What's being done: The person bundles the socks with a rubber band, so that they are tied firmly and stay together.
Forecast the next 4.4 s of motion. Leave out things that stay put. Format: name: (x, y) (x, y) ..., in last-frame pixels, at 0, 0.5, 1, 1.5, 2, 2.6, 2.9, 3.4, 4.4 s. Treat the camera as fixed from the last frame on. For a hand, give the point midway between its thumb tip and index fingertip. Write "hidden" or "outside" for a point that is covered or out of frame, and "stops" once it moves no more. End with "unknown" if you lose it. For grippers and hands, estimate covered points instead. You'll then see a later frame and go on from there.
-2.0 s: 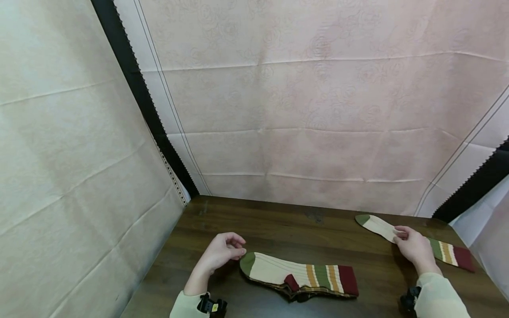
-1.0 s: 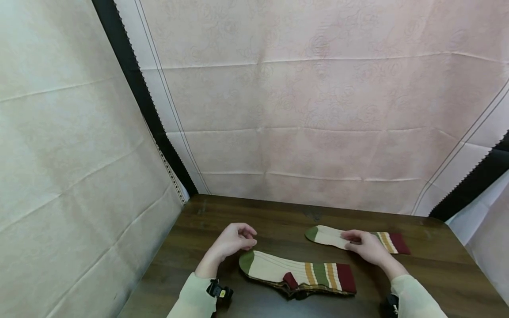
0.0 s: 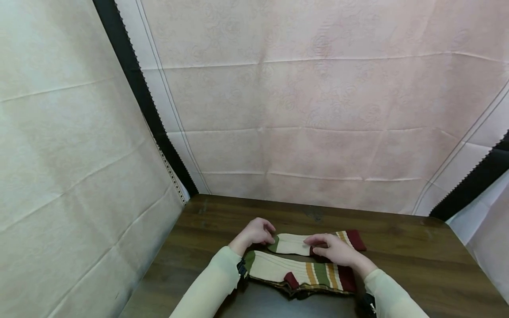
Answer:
cream striped sock with green toe and red cuff: (313, 245) (312, 245) (313, 245) (313, 245) (311, 243) (309, 236) (307, 234) (304, 244) (299, 261)
left hand: (273, 238) (272, 240) (272, 238) (272, 236) (271, 232) (266, 222) (263, 220) (258, 224) (250, 236)
right hand: (306, 246) (330, 234) (347, 240) (347, 245) (351, 238) (353, 232) (353, 233) (352, 242) (348, 261)

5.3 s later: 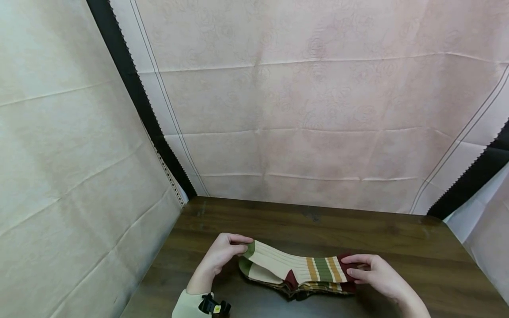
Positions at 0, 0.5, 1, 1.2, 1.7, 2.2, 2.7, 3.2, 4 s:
stack of patterned socks: (296, 287) (296, 287) (296, 287) (296, 287) (296, 287) (296, 287) (294, 288) (294, 287) (294, 276)
left hand: (249, 245) (249, 250) (249, 253) (249, 254) (249, 258) (249, 259) (248, 248) (248, 246) (329, 277)
right hand: (343, 268) (343, 269) (343, 270) (344, 271) (348, 272) (347, 269) (343, 275) (341, 269) (341, 250)

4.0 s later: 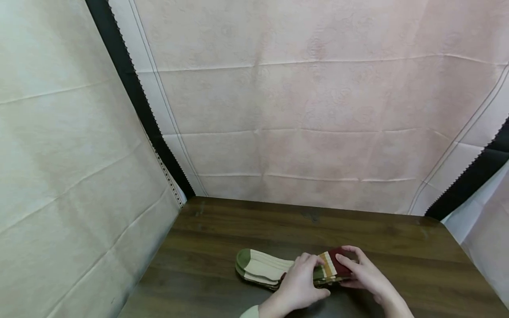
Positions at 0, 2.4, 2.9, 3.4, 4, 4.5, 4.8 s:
thin tan rubber band: hidden hidden hidden (431, 302) (363, 271) (360, 268) (351, 264)
left hand: (327, 278) (321, 269) stops

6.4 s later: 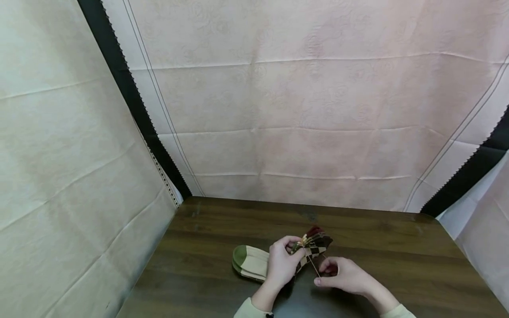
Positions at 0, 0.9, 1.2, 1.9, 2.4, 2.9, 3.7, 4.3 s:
cream striped sock with green toe and red cuff: (266, 265) (271, 265) (255, 263) (257, 263) (269, 260) stops
thin tan rubber band: (313, 265) (312, 273) (311, 266) (308, 253) (328, 257) (327, 262) (312, 258) (309, 263)
left hand: (304, 247) (305, 254) (286, 238) (288, 236) (310, 263) (312, 269) (306, 277) (303, 277)
right hand: (316, 275) (313, 278) (326, 292) (321, 243) (325, 242) (321, 251) (308, 259) (312, 260)

